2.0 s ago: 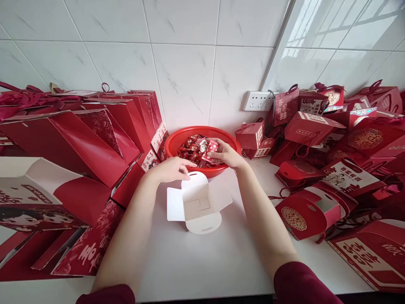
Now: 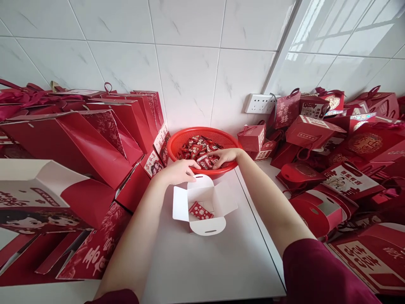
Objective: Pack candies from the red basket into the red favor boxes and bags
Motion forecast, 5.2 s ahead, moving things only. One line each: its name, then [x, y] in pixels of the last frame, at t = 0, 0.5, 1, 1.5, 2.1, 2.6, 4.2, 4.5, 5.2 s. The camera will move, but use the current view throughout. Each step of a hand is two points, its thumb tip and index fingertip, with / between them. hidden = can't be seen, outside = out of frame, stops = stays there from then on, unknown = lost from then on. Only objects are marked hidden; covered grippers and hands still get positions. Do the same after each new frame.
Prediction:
red favor box with white interior: [202, 207] [203, 207] [203, 207] [200, 191] [200, 195] [200, 204] [196, 198] [198, 198] [204, 206]
red candy packet with cream emblem: hidden [212, 151] [214, 150] [214, 144] [215, 177] [197, 205] stops
left hand: [196, 181]/[199, 170] [197, 181]/[200, 171] [197, 181]/[200, 170] [200, 167]/[200, 168] [199, 171]/[197, 170] [201, 175]/[201, 180] [192, 173]/[192, 178] [193, 174]/[193, 178] [204, 174]/[201, 180]

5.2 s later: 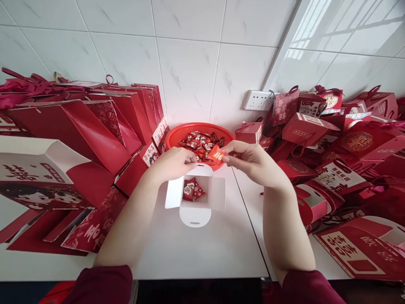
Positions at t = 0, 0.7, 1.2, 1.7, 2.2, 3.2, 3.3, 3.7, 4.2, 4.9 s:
red favor box with white interior: [196, 193] [204, 209] [202, 203] [201, 194] [199, 195] [202, 189] [202, 189] [202, 189] [204, 191] [207, 192]
orange candy packet: [216, 155] [221, 174] [212, 197] [212, 197] [212, 197] [212, 197] [212, 197] [212, 197] [212, 197] hidden
left hand: [196, 165]/[193, 170] [202, 180]/[204, 181] [200, 173]/[202, 175] [199, 170]/[199, 175] [193, 181]/[193, 182] [190, 174]/[184, 177] [191, 174]/[185, 178] [193, 169]/[195, 165] [194, 168]/[190, 171] [199, 178]/[202, 177]
right hand: [225, 158]/[219, 157] [236, 168]/[230, 168] [217, 177]/[213, 182] [227, 169]/[222, 172] [226, 177]/[224, 180] [225, 175]/[222, 169] [228, 173]/[225, 169] [229, 181]/[226, 177] [223, 180]/[226, 180] [217, 193]/[216, 183]

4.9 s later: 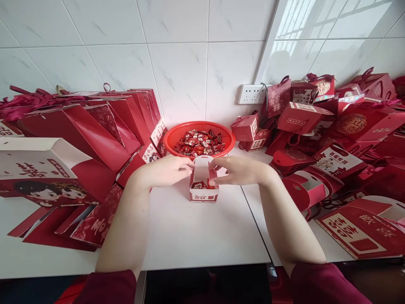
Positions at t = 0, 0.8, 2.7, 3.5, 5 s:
red and cream gift bag with cartoon couple: [51, 172] [51, 172] [51, 172] [75, 178] [41, 151]
right hand: [212, 183]/[212, 174] [209, 179]/[209, 176] [140, 172]/[139, 160] [78, 149]/[78, 144] [71, 136]/[59, 124]

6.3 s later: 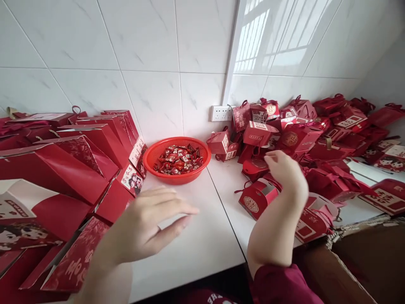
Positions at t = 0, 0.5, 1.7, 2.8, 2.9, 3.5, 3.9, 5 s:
red favor box with cord handles: [218, 143] [216, 141] [173, 214] [184, 200] [184, 200] [184, 205] [187, 211] [177, 206]
left hand: [186, 221]/[199, 218] [194, 233]/[202, 226] [169, 187]/[176, 184] [171, 196]/[159, 200] [177, 197]/[163, 204] [172, 206]/[173, 209] [175, 211]/[171, 215] [175, 189]/[171, 192]
right hand: [265, 156]/[263, 156] [219, 140]/[233, 144] [178, 207]/[170, 191] [197, 191]/[203, 190] [195, 191]/[202, 191] [195, 198]/[204, 207] [193, 195]/[191, 193] [185, 209]/[185, 213]

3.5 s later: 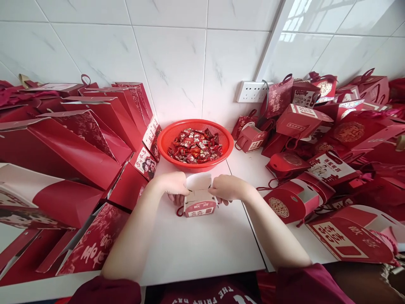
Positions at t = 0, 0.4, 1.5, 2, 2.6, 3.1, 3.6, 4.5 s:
red favor box with cord handles: [199, 197] [202, 205] [192, 197] stops
left hand: [187, 197]/[187, 200] [190, 203]/[185, 208] [190, 178]/[186, 182] stops
right hand: [212, 192]/[222, 203] [211, 189]/[207, 185] [201, 203]/[201, 207] [200, 152]/[195, 153] [191, 149]/[188, 145] [189, 137]/[185, 136] [201, 160]/[195, 152] [196, 151]/[192, 148]

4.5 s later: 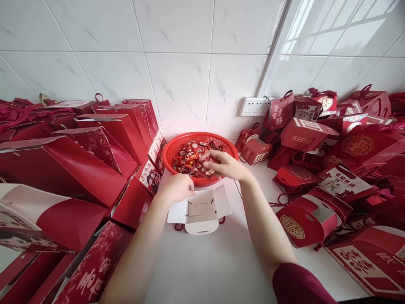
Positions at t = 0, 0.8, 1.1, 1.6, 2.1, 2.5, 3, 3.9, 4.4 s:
red candy packet with cream emblem: [209, 170] [199, 213] stops
left hand: [194, 193]/[191, 197] [193, 171]/[195, 166] [194, 175]/[195, 173] [193, 163]/[193, 166] [183, 167]/[188, 163] [185, 171]/[187, 176] [189, 164]/[192, 160] [188, 162]/[186, 158] [189, 162]/[186, 160]
right hand: [205, 165]/[200, 162] [213, 167]/[217, 174] [214, 167]/[217, 173] [215, 167]/[218, 173] [215, 167]/[218, 173] [215, 167]/[218, 173] [215, 167]/[218, 173] [210, 154]/[211, 152] unknown

